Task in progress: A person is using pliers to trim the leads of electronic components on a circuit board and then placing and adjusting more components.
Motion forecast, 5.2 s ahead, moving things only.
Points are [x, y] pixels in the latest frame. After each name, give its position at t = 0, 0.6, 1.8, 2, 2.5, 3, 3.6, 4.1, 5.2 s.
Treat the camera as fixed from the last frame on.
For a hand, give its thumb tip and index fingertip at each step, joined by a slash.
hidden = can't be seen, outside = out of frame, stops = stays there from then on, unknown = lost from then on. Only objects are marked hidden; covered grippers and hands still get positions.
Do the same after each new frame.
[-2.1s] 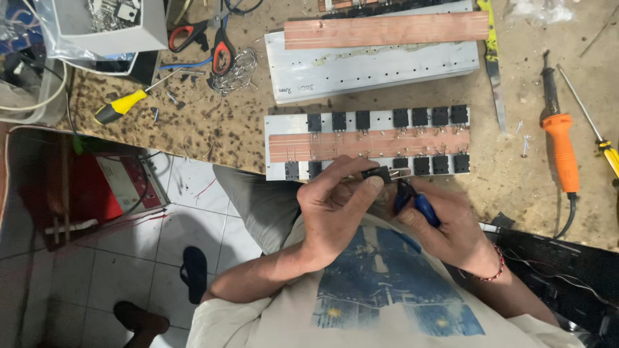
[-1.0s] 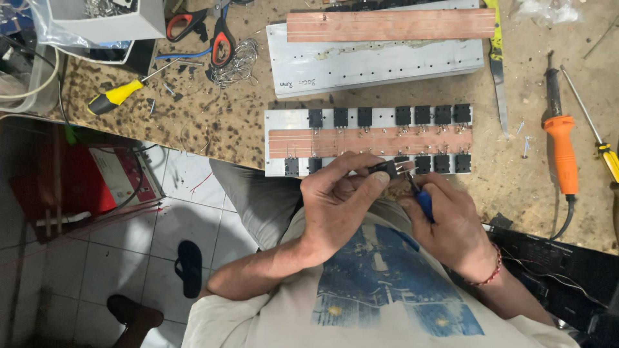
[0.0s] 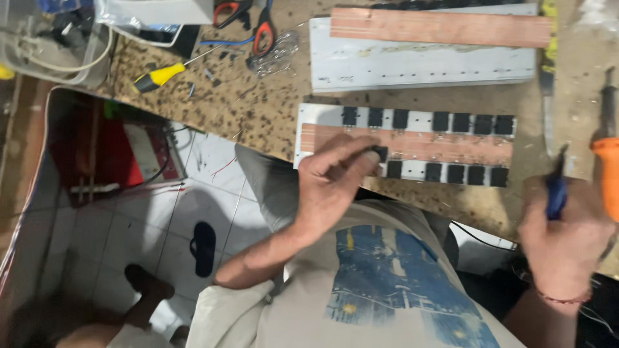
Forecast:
black power transistor: [378, 153] [325, 111] stops
blue-handled pliers: [556, 189] [538, 183] [534, 184] [536, 185] [531, 183] [524, 180] stops
left hand: [375, 157]/[378, 142] [328, 106]/[334, 99] [328, 118]/[333, 98] [328, 117]/[335, 101] [328, 116]/[334, 100] [327, 116]/[334, 99] [326, 115]/[334, 98] [325, 116]/[332, 101] [315, 122]/[326, 120]
right hand: [538, 176]/[544, 204] [518, 179]/[540, 194] [517, 181]/[549, 206] [518, 184]/[547, 219] [514, 181]/[539, 209] [513, 181]/[518, 179] [515, 178]/[524, 184] [512, 181]/[514, 177] [515, 178]/[518, 183]

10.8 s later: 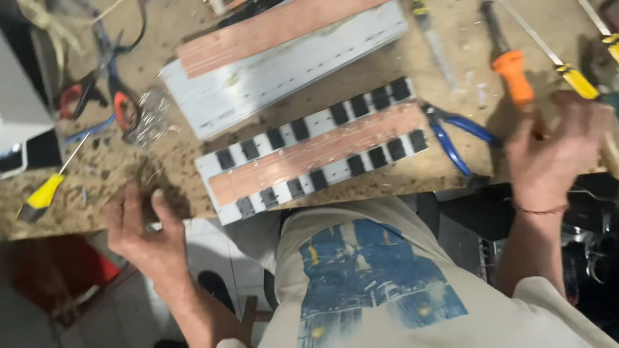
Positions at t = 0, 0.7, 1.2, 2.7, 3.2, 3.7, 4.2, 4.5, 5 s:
orange soldering iron: [511, 70] [433, 110] [376, 140] [311, 155] [305, 153] [311, 152] [301, 157] [317, 151] [316, 153]
thin solder wire: [150, 180] [172, 191] [188, 199] stops
left hand: [159, 189]/[140, 183] [137, 200]/[141, 186] [183, 202]/[180, 198] [185, 203]/[189, 209] stops

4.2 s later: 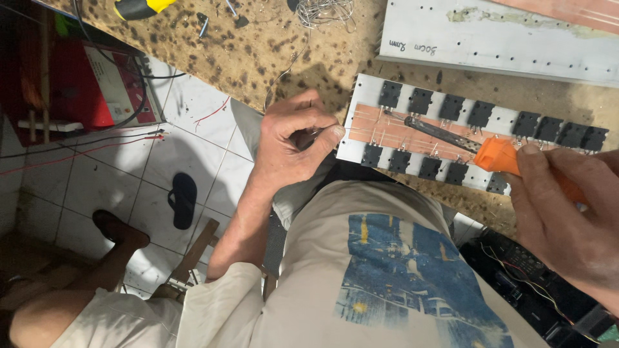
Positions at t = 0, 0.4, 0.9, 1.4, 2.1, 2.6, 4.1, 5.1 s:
orange soldering iron: [500, 157] [498, 157] [496, 158] [492, 159] [492, 158] [492, 157] [488, 159] [484, 160]
thin solder wire: [348, 128] [348, 128] [349, 126] [350, 120] [349, 114] [353, 114] [358, 114] hidden
left hand: [345, 126]/[336, 135] [345, 127]/[337, 135] [346, 125]/[338, 134] [347, 122]/[339, 131] [348, 118]/[339, 131] [350, 116]/[344, 128] [354, 115]/[350, 125] [384, 96]/[372, 53]
right hand: [509, 185]/[526, 153] [516, 202]/[519, 160] [510, 200]/[519, 159] [562, 186]/[503, 181] [513, 200]/[511, 165] [505, 196]/[516, 156] [501, 218]/[510, 168] [504, 222]/[504, 169]

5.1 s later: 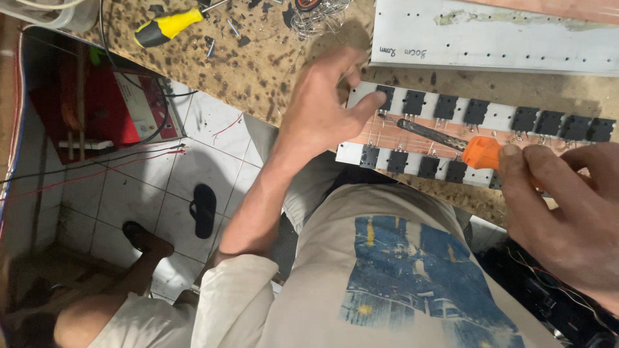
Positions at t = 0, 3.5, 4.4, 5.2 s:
left hand: [380, 97]/[366, 58] [359, 109]/[351, 73] [384, 134]/[373, 75] [389, 129]/[376, 69]
right hand: [511, 216]/[503, 161] [538, 131]/[547, 90] [410, 107]/[412, 98] [416, 111]/[431, 106]

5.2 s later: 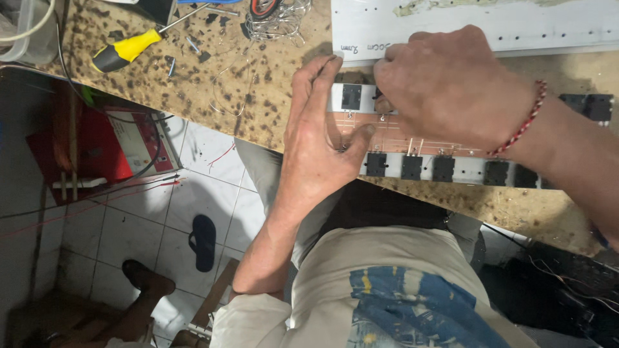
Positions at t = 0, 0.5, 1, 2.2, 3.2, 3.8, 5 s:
left hand: [365, 126]/[339, 60] [366, 129]/[337, 61] [365, 129]/[335, 63] [315, 116]/[319, 83] [356, 98]/[341, 72] [353, 101]/[340, 78] [347, 100]/[334, 82]
right hand: [395, 105]/[411, 98] [385, 90]/[413, 97] [354, 95]/[396, 97] [369, 84]/[413, 86] [428, 294]/[421, 268] [479, 214]/[484, 199] unknown

